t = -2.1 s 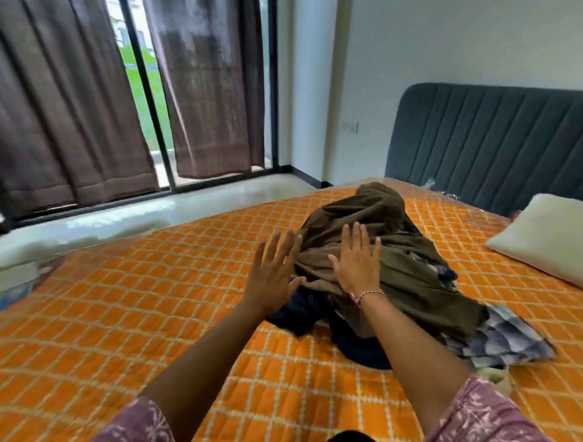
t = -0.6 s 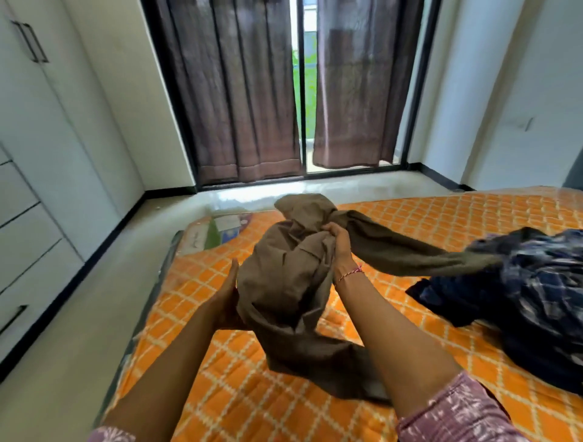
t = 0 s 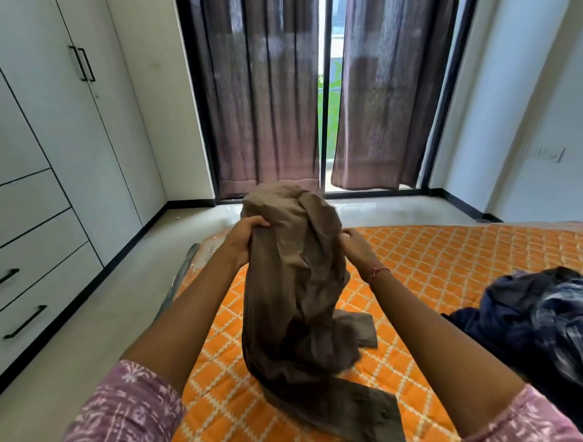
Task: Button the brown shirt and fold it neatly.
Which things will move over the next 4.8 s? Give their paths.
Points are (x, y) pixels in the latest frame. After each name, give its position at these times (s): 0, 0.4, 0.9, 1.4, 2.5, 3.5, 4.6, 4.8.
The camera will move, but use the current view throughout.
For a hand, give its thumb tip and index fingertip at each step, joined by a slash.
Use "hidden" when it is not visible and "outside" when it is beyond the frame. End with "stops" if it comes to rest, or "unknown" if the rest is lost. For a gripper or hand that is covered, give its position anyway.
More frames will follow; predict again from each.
brown button-up shirt: (296, 301) (289, 291) (270, 327) (262, 318) (262, 266) (267, 281) (278, 349) (278, 386)
left hand: (270, 227)/(276, 225) (250, 202)/(251, 201) (254, 208)/(257, 207) (214, 146)/(252, 185) (180, 153)/(188, 148) (223, 171)/(224, 180) (280, 378)/(269, 350) (279, 426)/(269, 387)
right hand: (329, 230)/(324, 237) (316, 201)/(312, 199) (250, 229)/(241, 220) (262, 209)/(255, 210) (316, 128)/(312, 136) (302, 149)/(298, 151) (309, 378)/(306, 349) (311, 422)/(306, 382)

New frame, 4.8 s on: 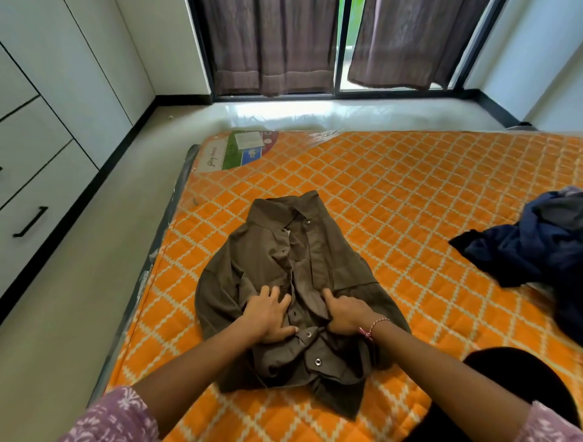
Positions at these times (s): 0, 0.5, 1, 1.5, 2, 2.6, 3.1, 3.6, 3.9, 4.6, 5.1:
brown button-up shirt: (296, 293) (289, 328) (289, 325) (288, 326) (290, 329) (286, 330) (287, 330) (287, 330) (289, 326) (292, 332) (294, 335)
left hand: (298, 328)/(286, 293) (269, 272)/(260, 289) (283, 277)/(269, 278) (273, 254)/(269, 265) (288, 264)/(287, 263) (296, 266)/(292, 265) (291, 256)/(298, 259) (287, 253)/(294, 254) (318, 269)/(315, 271) (302, 283)/(296, 290) (307, 285)/(304, 294)
right hand: (329, 326)/(324, 291) (303, 278)/(317, 275) (310, 281)/(313, 283) (325, 269)/(322, 270) (312, 256)/(315, 264) (305, 261)/(303, 259) (295, 262)/(303, 271) (300, 252)/(306, 263) (304, 239)/(306, 243) (334, 262)/(330, 271) (313, 280)/(313, 285)

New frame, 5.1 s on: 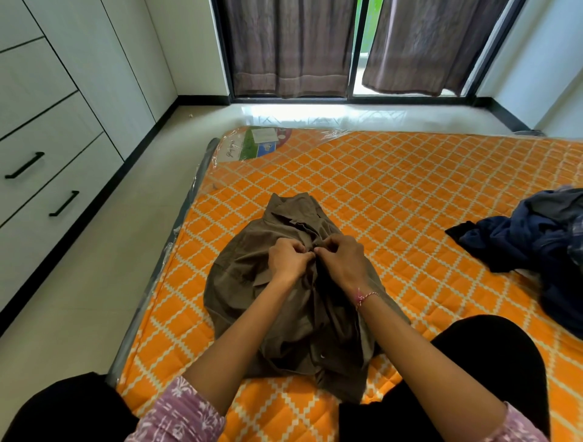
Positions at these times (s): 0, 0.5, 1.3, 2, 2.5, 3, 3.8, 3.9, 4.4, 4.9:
brown button-up shirt: (299, 293) (299, 292) (294, 292) (307, 265) (293, 272) (289, 278) (281, 283) (280, 283) (289, 280) (295, 278)
left hand: (312, 253)/(309, 259) (310, 253)/(313, 255) (320, 253)/(324, 255) (240, 254)/(242, 235) (336, 228)/(327, 224) (306, 246)/(308, 244) (314, 262)/(314, 248) (300, 262)/(301, 254) (268, 230)/(272, 228) (238, 288)/(245, 270)
right hand: (318, 248)/(318, 252) (319, 250)/(316, 248) (321, 232)/(325, 243) (354, 188)/(350, 192) (338, 201)/(334, 203) (341, 251)/(344, 257) (315, 244)/(310, 248) (320, 238)/(316, 241) (339, 207)/(334, 209) (360, 217)/(357, 215)

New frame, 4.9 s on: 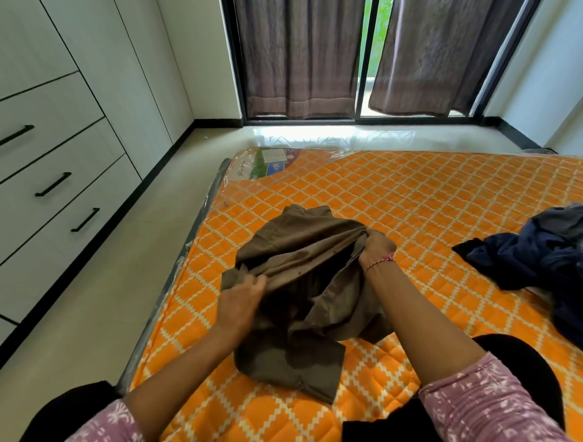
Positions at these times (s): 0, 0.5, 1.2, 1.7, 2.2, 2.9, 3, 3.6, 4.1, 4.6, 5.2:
left hand: (245, 300)/(252, 282) (223, 247)/(221, 244) (348, 239)/(341, 236) (334, 233)/(335, 241) (326, 252)/(336, 256) (334, 257)/(336, 242) (336, 257)/(337, 241) (333, 253)/(332, 245) (326, 238)/(324, 241) (323, 267)/(322, 270) (335, 252)/(329, 266)
right hand: (364, 232)/(360, 231) (364, 234)/(364, 236) (346, 230)/(342, 236) (361, 245)/(362, 254) (366, 256)/(367, 257) (345, 259)/(341, 258) (345, 258)/(341, 257) (338, 258)/(337, 263) (338, 246)/(342, 258) (332, 264)/(344, 255) (355, 268)/(366, 274)

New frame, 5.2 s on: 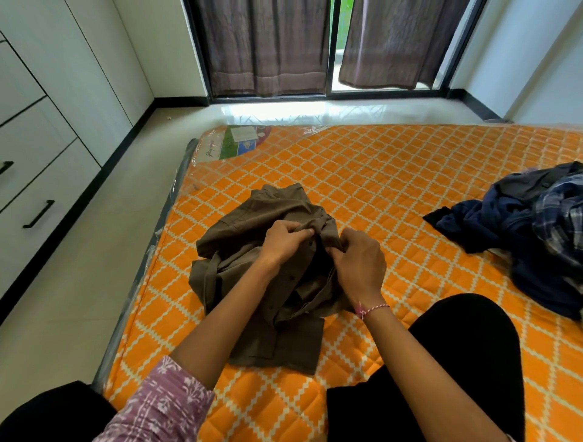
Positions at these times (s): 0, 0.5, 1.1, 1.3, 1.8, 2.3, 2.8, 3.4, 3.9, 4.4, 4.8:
left hand: (312, 229)/(306, 243) (308, 227)/(303, 246) (303, 226)/(293, 243) (306, 222)/(299, 239) (297, 238)/(288, 235) (305, 232)/(306, 228) (310, 262)/(311, 260) (304, 247)/(302, 249) (299, 248)/(299, 250) (298, 246)/(305, 253) (303, 247)/(306, 254)
right hand: (332, 243)/(342, 249) (310, 240)/(311, 244) (311, 237)/(308, 241) (304, 235)/(309, 246) (317, 210)/(321, 224) (316, 196)/(313, 200) (317, 263)/(316, 263) (316, 248)/(313, 245) (322, 242)/(325, 253) (310, 250)/(307, 244) (311, 249)/(307, 244)

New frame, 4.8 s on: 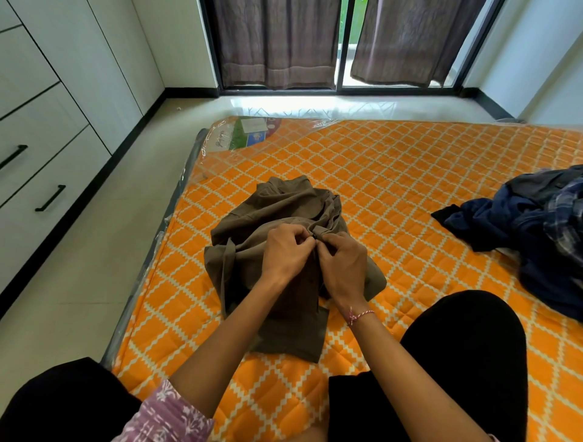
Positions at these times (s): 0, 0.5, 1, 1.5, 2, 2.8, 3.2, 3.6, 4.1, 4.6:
left hand: (312, 236)/(314, 243) (315, 232)/(320, 242) (315, 221)/(320, 235) (315, 208)/(313, 232) (310, 239)/(310, 249) (325, 252)/(323, 258) (307, 255)/(301, 265) (303, 261)/(310, 268) (307, 262)/(311, 267) (297, 237)/(302, 268)
right hand: (319, 238)/(316, 233) (323, 237)/(320, 237) (319, 231)/(326, 245) (318, 222)/(316, 231) (323, 257)/(322, 252) (317, 253)/(308, 245) (321, 249)/(326, 256) (315, 257)/(312, 256) (314, 258)/(312, 259) (299, 259)/(306, 266)

